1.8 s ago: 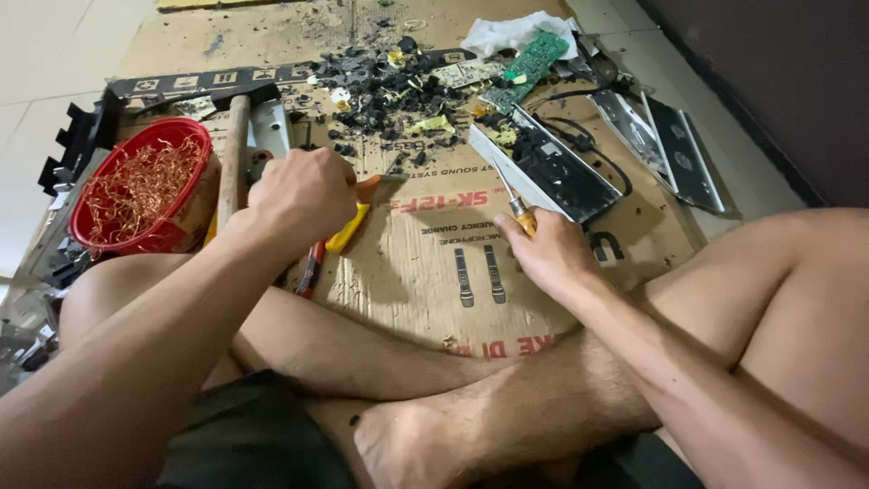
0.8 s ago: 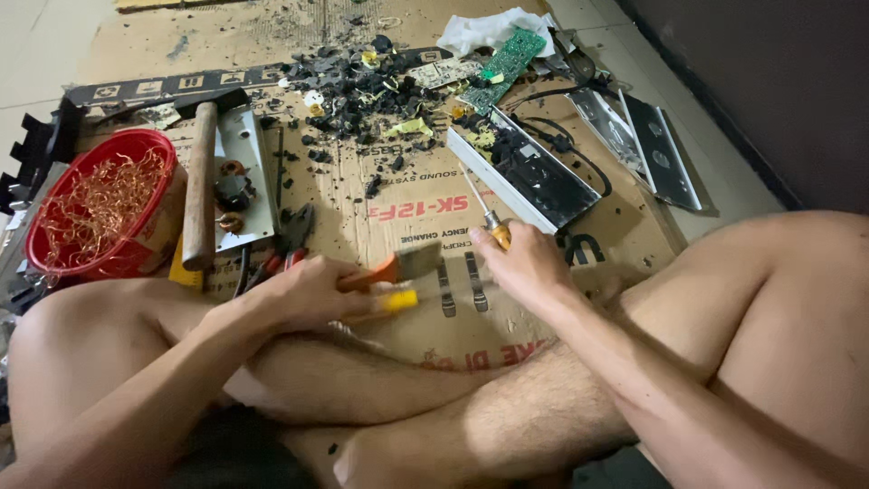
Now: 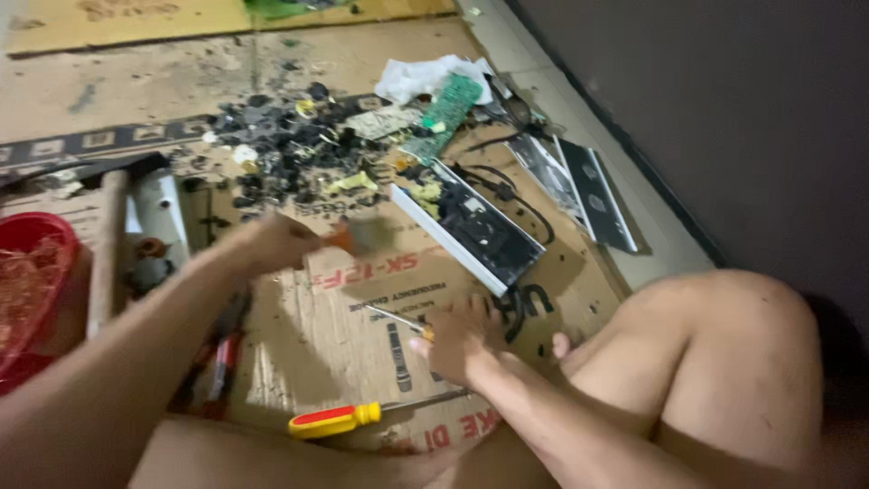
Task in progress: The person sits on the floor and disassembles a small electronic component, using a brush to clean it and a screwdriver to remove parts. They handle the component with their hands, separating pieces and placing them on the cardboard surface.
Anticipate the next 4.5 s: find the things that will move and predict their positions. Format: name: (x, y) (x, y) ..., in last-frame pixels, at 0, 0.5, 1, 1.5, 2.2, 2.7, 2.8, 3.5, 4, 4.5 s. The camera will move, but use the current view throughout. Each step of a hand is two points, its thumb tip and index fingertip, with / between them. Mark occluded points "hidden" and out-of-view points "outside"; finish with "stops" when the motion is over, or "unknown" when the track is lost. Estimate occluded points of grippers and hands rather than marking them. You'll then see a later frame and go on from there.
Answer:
orange-handled paintbrush: (337, 239) (340, 215) (324, 285) (248, 242) hidden hidden hidden hidden hidden (318, 212)
left hand: (321, 247)/(317, 246) (323, 219)/(318, 233) (291, 280)/(292, 278) (250, 270)/(270, 255) (272, 226)/(256, 239) (265, 242)/(265, 256) (273, 235)/(273, 244) (271, 209)/(246, 223) (290, 196)/(278, 208) (316, 211)/(310, 228)
right hand: (410, 334)/(429, 318) (409, 341)/(433, 326) (405, 338)/(427, 330) (418, 357)/(430, 347) (412, 358)/(436, 349) (406, 354)/(431, 353) (406, 360)/(432, 349) (409, 353)/(430, 345) (409, 356)/(425, 348) (411, 354)/(432, 344)

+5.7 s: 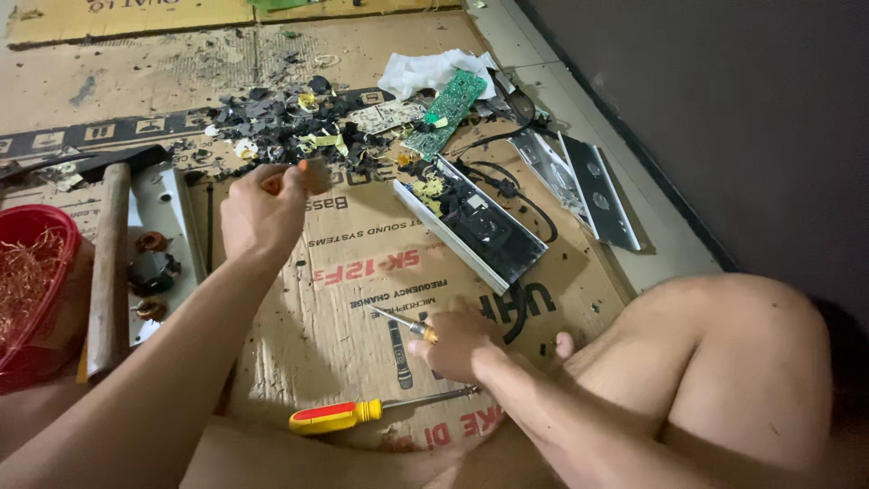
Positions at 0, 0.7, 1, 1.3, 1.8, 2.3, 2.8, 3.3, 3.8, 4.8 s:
orange-handled paintbrush: (292, 179) (346, 202) (329, 256) (279, 244) (251, 343) (219, 436) stops
amber-handled flat screwdriver: (422, 330) (421, 328) (417, 329) (419, 330) (424, 305) (387, 345) (342, 387) (333, 351) (323, 350) hidden
open metal casing with black electronics: (471, 225) (471, 225) (471, 225) (471, 225) (471, 225) (471, 225) (471, 225) (460, 220) (399, 329) (398, 331)
left hand: (303, 176)/(302, 172) (325, 199)/(325, 194) (312, 237)/(313, 231) (275, 247)/(276, 239) (288, 351)/(296, 317) (366, 330)/(374, 343) (348, 348)/(364, 351) (348, 368)/(346, 349) (327, 373)/(336, 362) (334, 318)/(328, 330)
right hand: (412, 343)/(428, 339) (412, 342)/(429, 339) (424, 343)/(431, 341) (448, 345)/(443, 332) (408, 321)/(425, 329) (374, 350)/(398, 370) (387, 336)/(408, 331) (470, 294)/(514, 216) (405, 364)/(404, 284) (376, 387)/(400, 290)

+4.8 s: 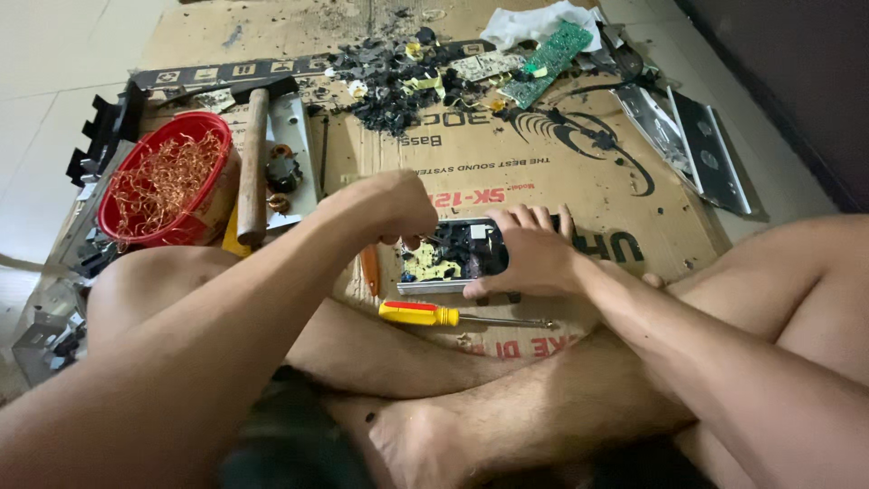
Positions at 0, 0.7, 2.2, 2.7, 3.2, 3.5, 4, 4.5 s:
open metal casing with black electronics: (481, 254) (475, 258) (500, 254) (486, 256) stops
left hand: (426, 229)/(419, 240) (412, 246)/(418, 250) (461, 229)/(449, 234) (453, 238)/(449, 243) (435, 231)/(432, 233) (461, 247)/(451, 242) (454, 236)/(447, 230) (465, 239)/(459, 237)

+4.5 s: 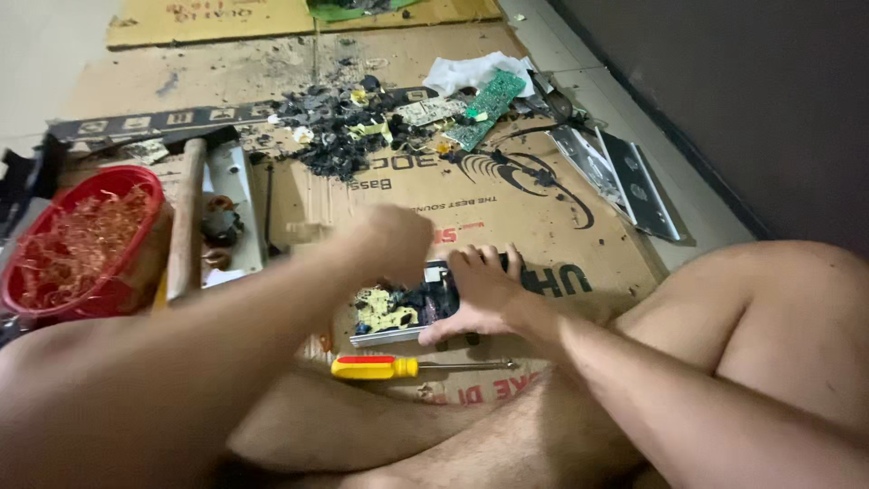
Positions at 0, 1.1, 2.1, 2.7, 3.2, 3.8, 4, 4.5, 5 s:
amber-handled flat screwdriver: hidden hidden (393, 270) (382, 295) (369, 326) (347, 328) (350, 326) (332, 320) (349, 323)
open metal casing with black electronics: (432, 299) (429, 297) (429, 297) (427, 301) (444, 293) (444, 293) (444, 293) (444, 293) (448, 265)
left hand: (416, 281)/(410, 279) (396, 230)/(395, 243) (380, 231)/(379, 241) (392, 274)/(370, 278) (380, 328)/(365, 336) (349, 327)/(344, 332) (357, 324)/(350, 330) (338, 315)/(338, 323) (350, 318)/(350, 316)
right hand: (415, 342)/(441, 265) (409, 342)/(442, 258) (412, 343)/(440, 258) (407, 304)/(430, 260) (420, 304)/(429, 296) (413, 315)/(420, 310) (415, 315)/(417, 315) (424, 275)/(428, 259) (475, 316)/(474, 237)

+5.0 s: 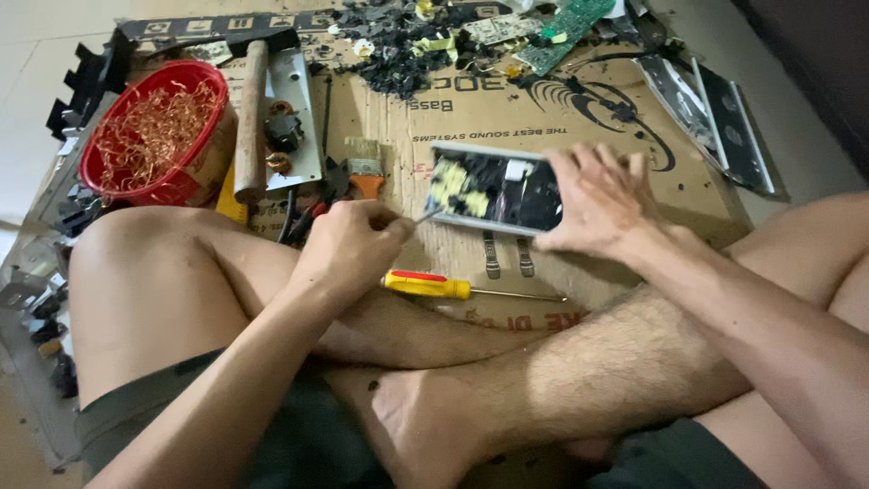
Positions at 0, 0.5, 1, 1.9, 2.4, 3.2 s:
orange-handled paintbrush: (365, 177) (372, 168) (444, 161) (470, 175) (437, 109) (462, 168)
amber-handled flat screwdriver: (421, 219) (417, 251) stops
left hand: (413, 226)/(410, 227) (395, 226)/(390, 231) (438, 182)/(418, 185) (447, 175)/(444, 164) (431, 126)/(430, 136) (443, 131)/(444, 145)
right hand: (536, 245)/(545, 162) (540, 235)/(574, 162) (560, 225)/(570, 157) (542, 240)/(554, 168) stops

